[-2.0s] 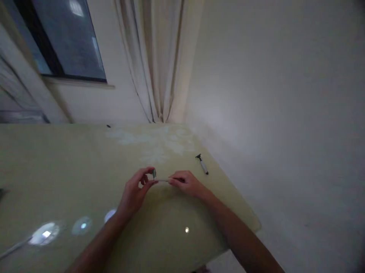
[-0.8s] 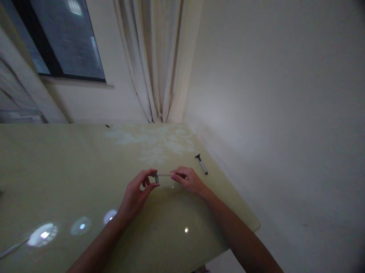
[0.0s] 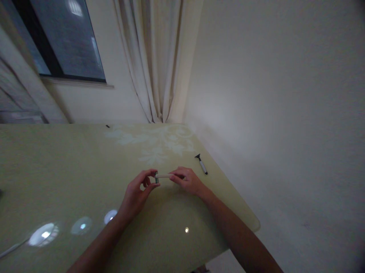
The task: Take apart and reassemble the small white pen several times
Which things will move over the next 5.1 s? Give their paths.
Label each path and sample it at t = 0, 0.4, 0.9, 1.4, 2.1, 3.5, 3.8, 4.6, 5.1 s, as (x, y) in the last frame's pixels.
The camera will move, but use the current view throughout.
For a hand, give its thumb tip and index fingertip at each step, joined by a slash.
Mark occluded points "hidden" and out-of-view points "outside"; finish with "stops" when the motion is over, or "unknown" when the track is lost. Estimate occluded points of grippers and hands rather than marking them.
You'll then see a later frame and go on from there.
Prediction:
green razor cartridge: (157, 179) (156, 177) (155, 176) (155, 177) (155, 176) (156, 176) (155, 176) (154, 175) (154, 171)

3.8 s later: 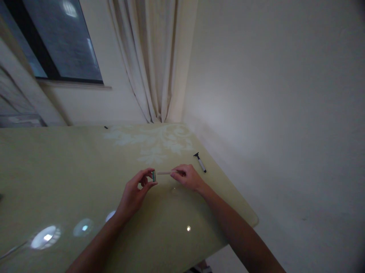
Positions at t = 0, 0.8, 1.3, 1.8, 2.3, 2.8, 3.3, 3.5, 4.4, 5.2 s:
white toothbrush with dark bristles: (169, 172) (166, 178) (166, 184) (166, 184) (166, 185) (163, 189) (164, 187) (166, 185) (167, 184) (214, 161)
green razor cartridge: (154, 176) (153, 175) (153, 171) (153, 171) (153, 171) (152, 169) (152, 171) (153, 172) (152, 171) (187, 161)
left hand: (155, 180)/(154, 171) (155, 179)/(154, 169) (154, 176)/(153, 166) (154, 176)/(153, 166) (154, 176)/(153, 166) (154, 176)/(152, 166) (154, 176)/(153, 166) (154, 177)/(153, 167) (154, 176)/(152, 166) (188, 165)/(186, 159)
right hand: (169, 176)/(169, 176) (167, 172)/(173, 179) (166, 172)/(172, 178) (166, 173)/(171, 178) (166, 173)/(172, 179) (166, 174)/(173, 180) (165, 173)/(171, 179) (166, 172)/(172, 178) (166, 173)/(171, 179) (209, 158)/(206, 160)

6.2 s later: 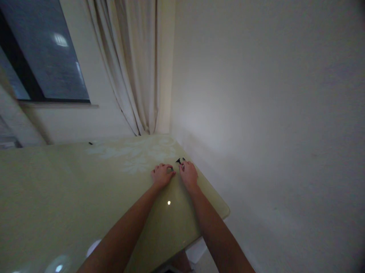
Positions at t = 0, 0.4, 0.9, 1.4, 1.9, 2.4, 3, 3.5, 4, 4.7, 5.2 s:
white toothbrush with dark bristles: (185, 160) (185, 160) (185, 160) (185, 160) (170, 168) (133, 179) stops
green razor cartridge: (172, 169) (129, 183) (113, 184) (112, 184) (112, 184) (111, 185) (108, 187) stops
black and silver razor handle: (181, 165) (179, 166) (121, 179) (115, 186) stops
dark razor cartridge: (178, 160) (177, 161) (119, 172) (116, 175) stops
left hand: (174, 172)/(172, 168) (130, 185)/(130, 180) (111, 187)/(111, 182) (110, 186)/(113, 179) (111, 186)/(111, 181) (108, 187)/(110, 182) (106, 180)/(107, 184) (135, 192)/(125, 207) (141, 192)/(137, 185) (140, 192)/(138, 193) (139, 192)/(139, 194)
right hand: (181, 165)/(180, 165) (181, 168)/(179, 165) (128, 181)/(126, 178) (153, 169)/(153, 166) (176, 169)/(171, 167) (135, 183)/(134, 178) (132, 181)/(133, 175) (158, 170)/(162, 179) (154, 171)/(160, 180) stops

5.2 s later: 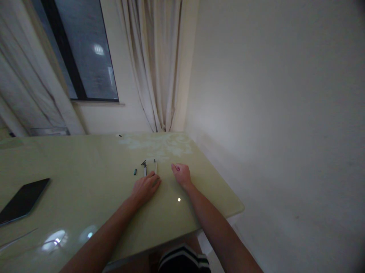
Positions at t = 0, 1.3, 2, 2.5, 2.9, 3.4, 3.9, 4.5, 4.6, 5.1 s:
black and silver razor handle: (145, 169) (145, 169) (145, 169) (144, 171) (143, 169) (171, 161) (163, 174) (169, 169) (169, 168) (177, 162)
dark razor cartridge: (143, 162) (143, 162) (143, 162) (143, 162) (142, 161) (169, 155) (157, 175) (163, 169) (163, 169) (160, 167)
left hand: (160, 180)/(159, 182) (156, 174)/(153, 177) (148, 174)/(142, 179) (149, 175)/(143, 180) (146, 174)/(143, 180) (161, 176)/(157, 181) (160, 178)/(159, 171) (164, 175)/(163, 167) (162, 175)/(161, 168) (159, 173)/(160, 165)
right hand: (172, 164)/(178, 172) (173, 164)/(178, 172) (172, 164)/(178, 172) (172, 164)/(178, 172) (171, 164)/(176, 172) (168, 163)/(165, 166) (162, 173)/(163, 183) (168, 166)/(166, 180) (166, 168)/(165, 181) (177, 157)/(175, 170)

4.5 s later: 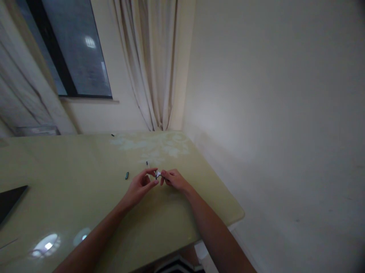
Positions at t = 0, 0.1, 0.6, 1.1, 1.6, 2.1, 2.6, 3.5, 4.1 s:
green razor cartridge: (127, 175) (127, 175) (127, 175) (127, 175) (127, 175) (127, 175) (154, 174) (152, 180) (153, 179)
black and silver razor handle: (162, 175) (161, 175) (172, 167) (194, 160) (194, 162) (182, 164) (163, 174) (159, 183) (161, 179)
dark razor cartridge: (156, 174) (156, 174) (153, 172) (181, 162) stops
left hand: (158, 179)/(157, 170) (156, 179)/(156, 171) (153, 176)/(154, 167) (181, 167)/(182, 161) (178, 172)/(179, 164) (127, 179)/(127, 172) (154, 179)/(155, 172) (156, 179)/(157, 173) (155, 181)/(158, 174)
right hand: (163, 169)/(161, 184) (161, 171)/(160, 185) (173, 159)/(170, 173) (199, 153)/(192, 162) (199, 154)/(192, 164) (187, 154)/(181, 167) (152, 178)/(154, 179) (154, 180)/(153, 177) (154, 179)/(157, 181)

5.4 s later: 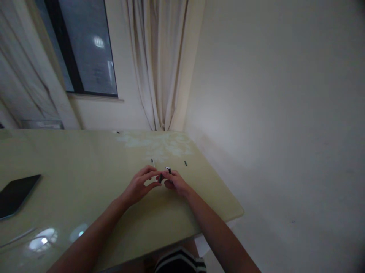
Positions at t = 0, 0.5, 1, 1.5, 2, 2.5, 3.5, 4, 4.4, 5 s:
green razor cartridge: (161, 178) (160, 174) (157, 179) (156, 169) (154, 171) stops
black and silver razor handle: (169, 171) (171, 172) (166, 180) (166, 173) stops
left hand: (161, 183)/(163, 175) (162, 178)/(162, 168) (160, 177)/(161, 178) (156, 173)/(157, 168) (155, 176)/(156, 167) (156, 177)/(156, 167) (156, 177)/(157, 168) stops
right hand: (162, 172)/(158, 181) (159, 175)/(159, 176) (159, 178)/(156, 174) (160, 175)/(163, 167) (161, 175)/(161, 173) stops

